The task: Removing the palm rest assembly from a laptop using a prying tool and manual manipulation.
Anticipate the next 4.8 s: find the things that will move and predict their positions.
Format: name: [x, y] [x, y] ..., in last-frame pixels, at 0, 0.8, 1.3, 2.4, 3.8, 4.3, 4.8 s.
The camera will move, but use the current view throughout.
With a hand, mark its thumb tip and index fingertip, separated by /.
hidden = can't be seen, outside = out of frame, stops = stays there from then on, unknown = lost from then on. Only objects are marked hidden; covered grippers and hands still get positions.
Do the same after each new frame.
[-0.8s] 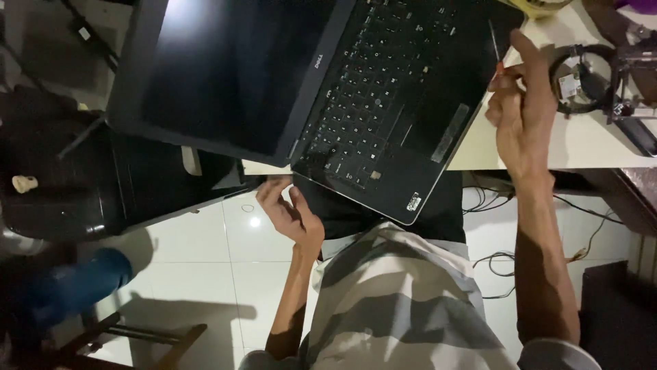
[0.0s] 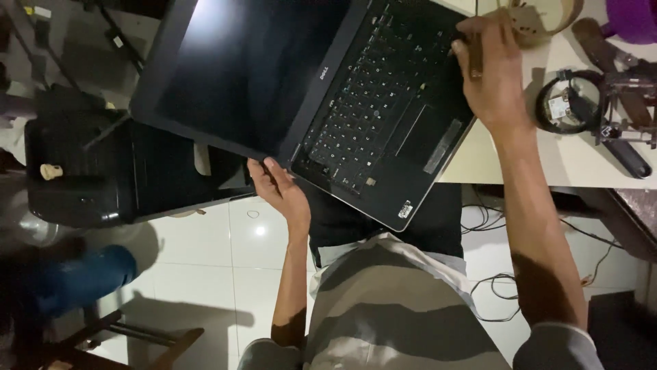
black Dell laptop: [347, 95] [337, 68] [346, 65] [371, 67] stops
brown-handled screwdriver: [476, 49] [472, 61] [473, 103] [485, 162] [430, 172] [434, 171] [421, 175]
left hand: [270, 162]/[275, 163] [236, 100]/[236, 88] [238, 63]/[223, 55] [265, 50]/[228, 19] [384, 138]/[386, 107] [383, 136]/[386, 129] [383, 137]/[384, 132]
right hand: [458, 41]/[465, 31] [456, 65]/[460, 50] [454, 104]/[462, 86] [466, 152]/[483, 124] [418, 160]/[417, 152] [419, 165]/[418, 158] [411, 164]/[406, 161]

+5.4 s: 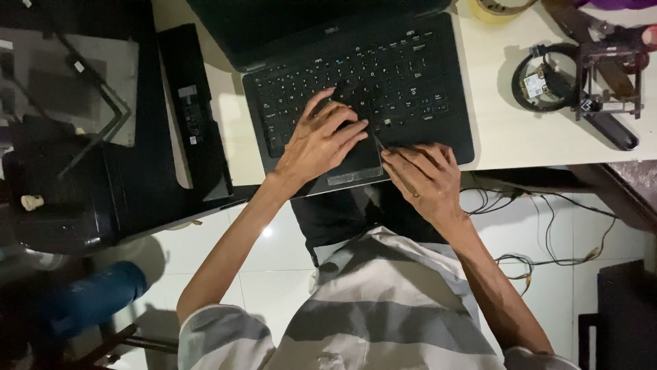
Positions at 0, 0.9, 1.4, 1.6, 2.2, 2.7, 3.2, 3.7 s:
brown-handled screwdriver: [396, 169] [410, 167] [386, 163] [383, 155] [420, 152] [451, 143] [491, 103] [503, 81]
left hand: [366, 134]/[367, 126] [305, 119]/[315, 108] [310, 144]/[311, 133] [318, 141]/[316, 132] [336, 143]/[349, 134] [335, 146]/[359, 135] [341, 116]/[329, 75] [421, 66]/[403, 34]
right hand: [385, 157]/[385, 152] [392, 163]/[390, 152] [372, 161]/[365, 155] [369, 153]/[363, 146] [401, 149]/[405, 138] [432, 136]/[437, 130] [471, 97]/[474, 82] [478, 69]/[477, 64]

